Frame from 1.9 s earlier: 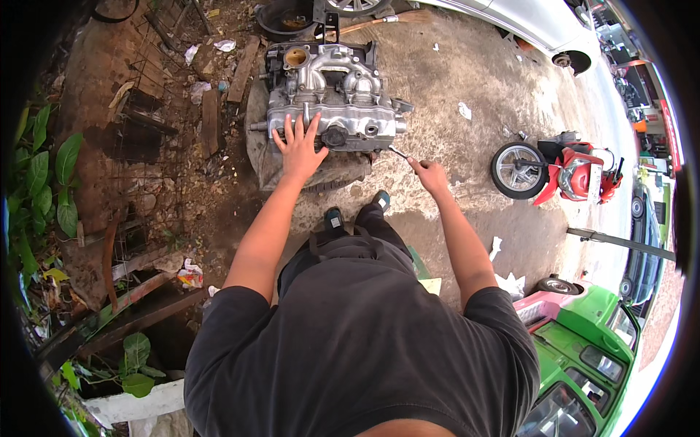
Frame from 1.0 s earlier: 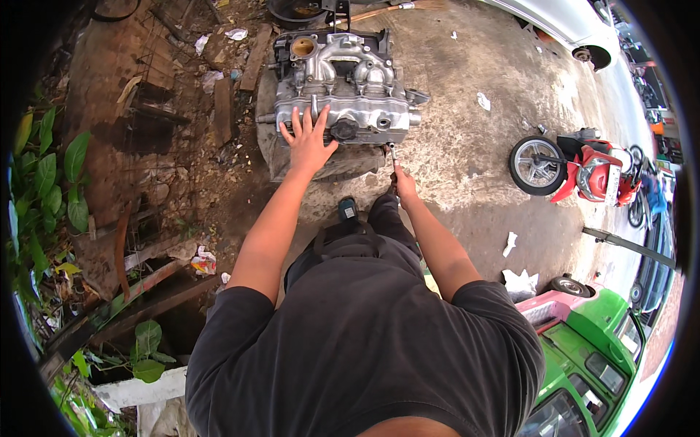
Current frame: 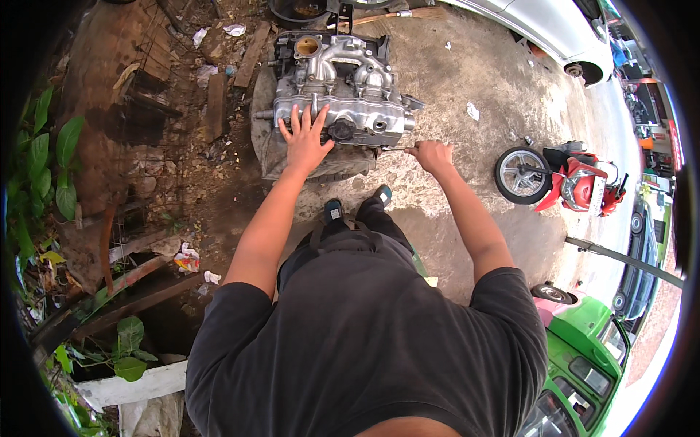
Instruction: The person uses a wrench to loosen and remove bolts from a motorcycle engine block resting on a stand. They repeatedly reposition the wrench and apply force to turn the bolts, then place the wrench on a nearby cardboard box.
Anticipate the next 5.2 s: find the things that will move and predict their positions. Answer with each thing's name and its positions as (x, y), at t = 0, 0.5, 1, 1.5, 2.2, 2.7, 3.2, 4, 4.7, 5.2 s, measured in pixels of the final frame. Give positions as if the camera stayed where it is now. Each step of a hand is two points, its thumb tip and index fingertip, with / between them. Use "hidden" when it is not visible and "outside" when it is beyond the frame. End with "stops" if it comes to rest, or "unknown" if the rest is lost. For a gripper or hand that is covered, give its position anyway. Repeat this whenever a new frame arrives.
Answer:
metal wrench: (407, 150) (411, 155) (388, 166) (378, 168) (412, 142) (412, 155) (386, 168) (373, 168) (409, 148) (402, 169)
right hand: (406, 151)/(419, 152) (422, 159)/(421, 154) (390, 167)/(385, 174) (378, 166)/(371, 173) (416, 143)/(427, 140) (419, 158)/(421, 158) (389, 174)/(383, 182) (372, 170)/(365, 174) (417, 149)/(425, 147) (404, 181)/(400, 178)

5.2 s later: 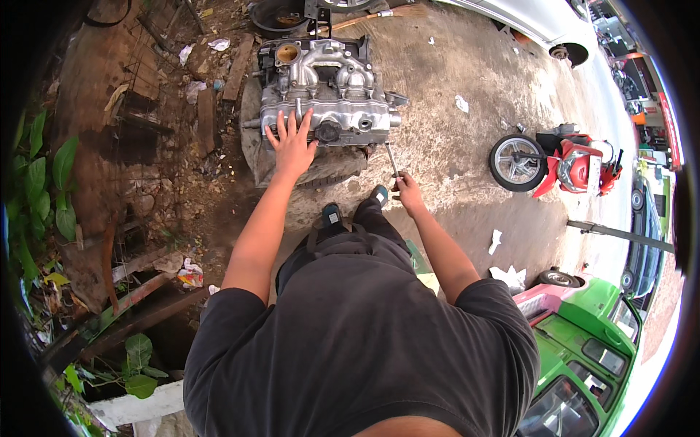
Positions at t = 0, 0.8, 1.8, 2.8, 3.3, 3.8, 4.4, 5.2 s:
metal wrench: (394, 166) (363, 171) (392, 135) (375, 169) (361, 170) (387, 161) (396, 144) (371, 170)
right hand: (397, 178)/(393, 175) (360, 179)/(354, 182) (403, 132)/(410, 131) (376, 170)/(371, 186) (362, 172)/(350, 186) (386, 161)/(396, 168) (401, 148)/(418, 147) (373, 169)/(367, 190)

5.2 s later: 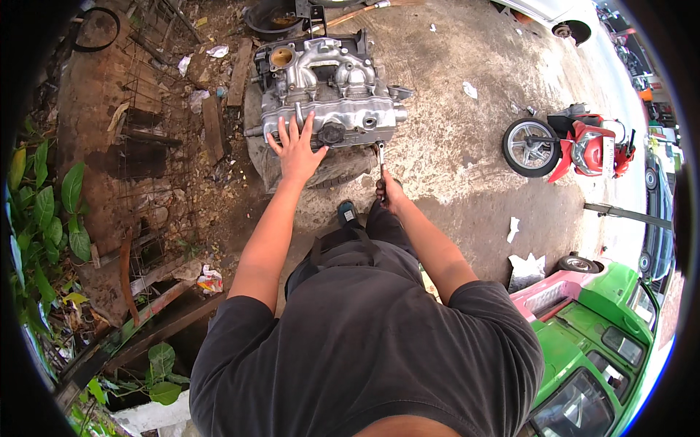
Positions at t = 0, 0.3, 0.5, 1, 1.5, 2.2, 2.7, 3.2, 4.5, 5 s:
metal wrench: (382, 167) (376, 167) (370, 169) (403, 142) (407, 151) (385, 164) (375, 167) (401, 147) (384, 166) (383, 167)
right hand: (383, 165)/(379, 187) (378, 166)/(369, 187) (372, 166)/(361, 186) (406, 142)/(420, 138) (408, 152)/(417, 161) (386, 165)/(382, 181) (378, 165)/(368, 179) (401, 148)/(416, 146) (385, 168)/(379, 177) (384, 169)/(378, 176)

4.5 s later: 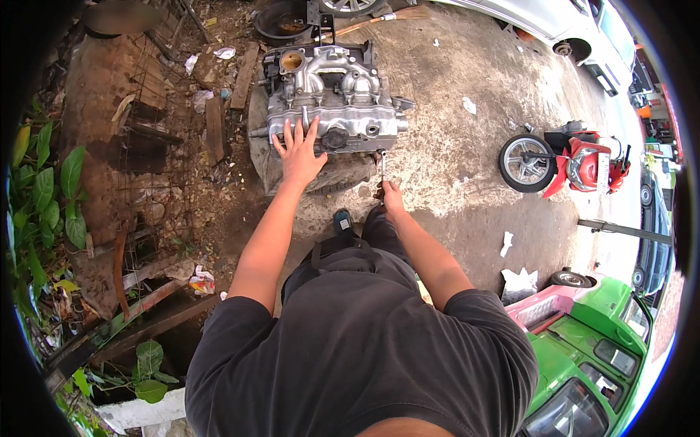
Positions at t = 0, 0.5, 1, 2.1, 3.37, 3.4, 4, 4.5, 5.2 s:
metal wrench: (383, 175) (382, 176) (378, 175) (413, 166) (393, 173) (396, 170) (405, 154) (389, 172) (375, 178)
right hand: (384, 177)/(377, 185) (382, 178)/(376, 185) (378, 176)/(372, 181) (414, 168)/(419, 177) (390, 172)/(394, 179) (394, 171)/(402, 178) (409, 159)/(420, 157) (391, 173)/(384, 185) (379, 175)/(369, 188)

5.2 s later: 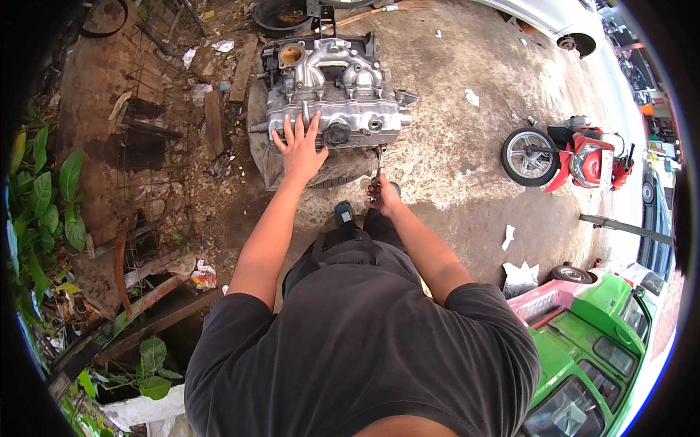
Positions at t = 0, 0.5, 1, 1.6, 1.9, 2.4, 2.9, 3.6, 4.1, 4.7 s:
metal wrench: (377, 172) (394, 165) (408, 137) (387, 169) (383, 169) (384, 171) (396, 166) (409, 146) (390, 169) (388, 162)
left hand: (325, 150)/(319, 113) (324, 150)/(318, 113) (326, 149)/(320, 112) (325, 150)/(319, 112) (325, 150)/(319, 113) (325, 150)/(318, 113) (324, 150)/(318, 114) (327, 150)/(321, 113) (322, 162)/(313, 125) (316, 168)/(307, 126)
right hand: (381, 169)/(371, 182) (392, 163)/(397, 170) (410, 139)/(423, 132) (388, 170)/(383, 183) (387, 169)/(378, 181) (385, 173)/(378, 180) (394, 165)/(400, 172) (421, 155)/(419, 149) (394, 178)/(393, 174) (382, 159)/(383, 161)

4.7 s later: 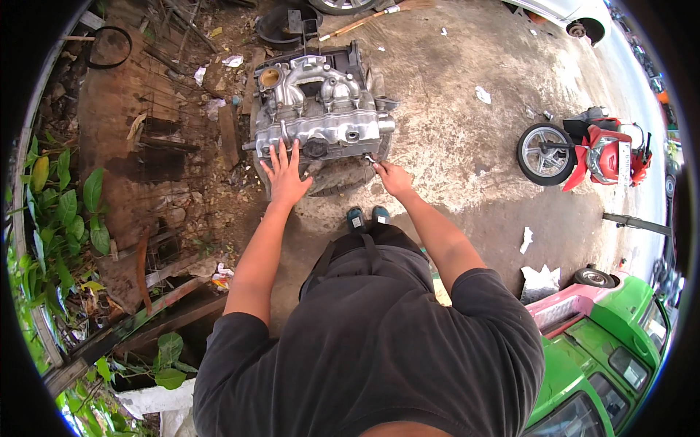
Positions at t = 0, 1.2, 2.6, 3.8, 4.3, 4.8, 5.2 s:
metal wrench: (383, 168) (393, 174) (399, 152) (393, 169) (406, 150) (400, 169) (391, 171)
left hand: (309, 179)/(296, 140) (316, 165)/(310, 126) (303, 161)/(310, 128) unknown
right hand: (375, 166)/(379, 168) (383, 164)/(391, 177) (382, 156)/(394, 154) (376, 165)/(388, 171) (380, 158)/(401, 154) (385, 165)/(400, 171) (384, 160)/(389, 173)

